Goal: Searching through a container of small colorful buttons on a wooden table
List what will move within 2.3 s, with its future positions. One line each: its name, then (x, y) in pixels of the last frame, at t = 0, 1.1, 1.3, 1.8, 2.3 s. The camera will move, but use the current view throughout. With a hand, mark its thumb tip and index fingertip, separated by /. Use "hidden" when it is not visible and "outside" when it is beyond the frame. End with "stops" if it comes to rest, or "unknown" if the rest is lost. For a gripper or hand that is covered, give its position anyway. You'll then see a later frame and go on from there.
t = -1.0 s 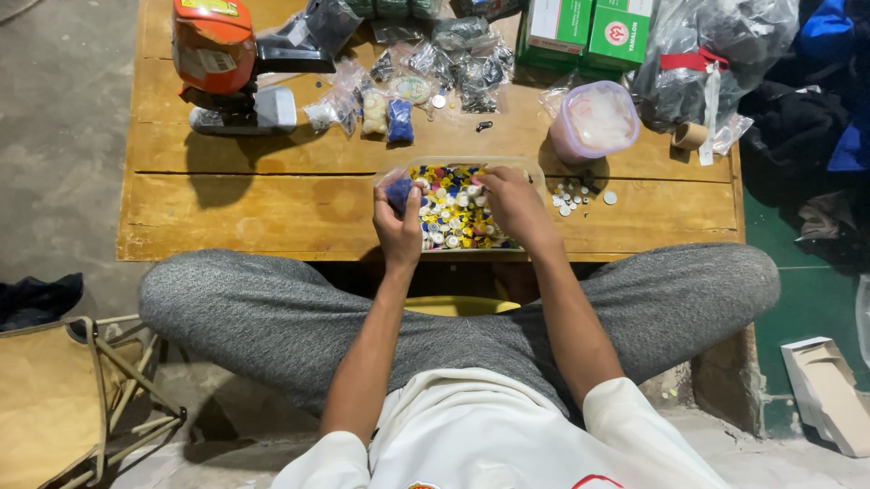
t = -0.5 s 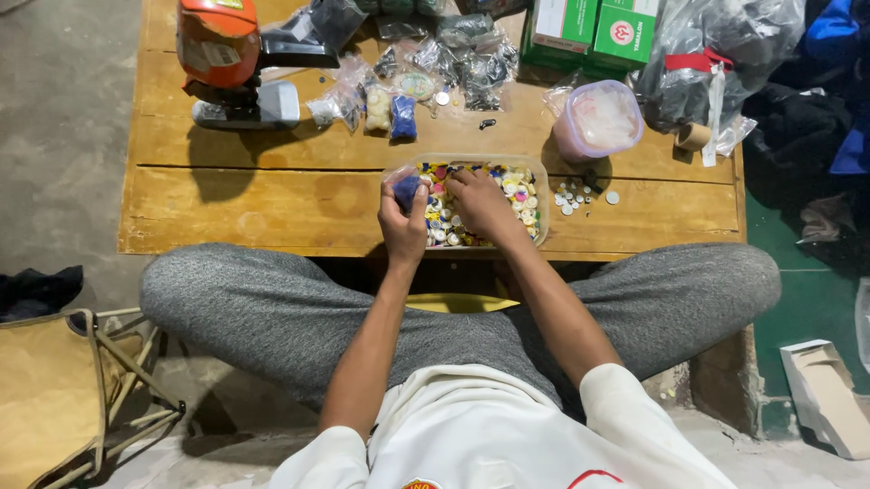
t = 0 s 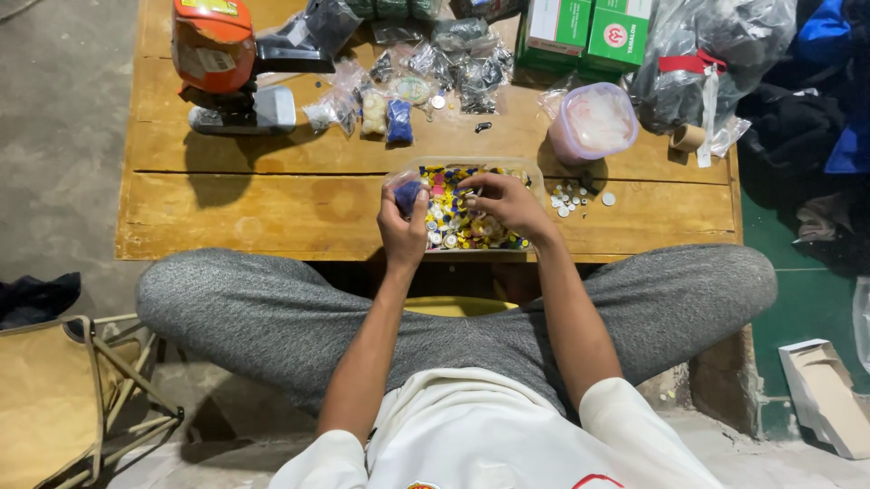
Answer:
small plastic bag of blue buttons: (406, 194) (435, 203) (441, 204) (455, 213) (435, 200)
left hand: (422, 191)/(410, 176) (464, 201)/(444, 187) (465, 201)/(454, 188) (484, 221)/(472, 199) (454, 196)/(445, 186)
right hand: (465, 205)/(458, 182) (478, 209)/(471, 197) (478, 204)/(471, 195) (478, 197)/(478, 186) (467, 217)/(452, 200)

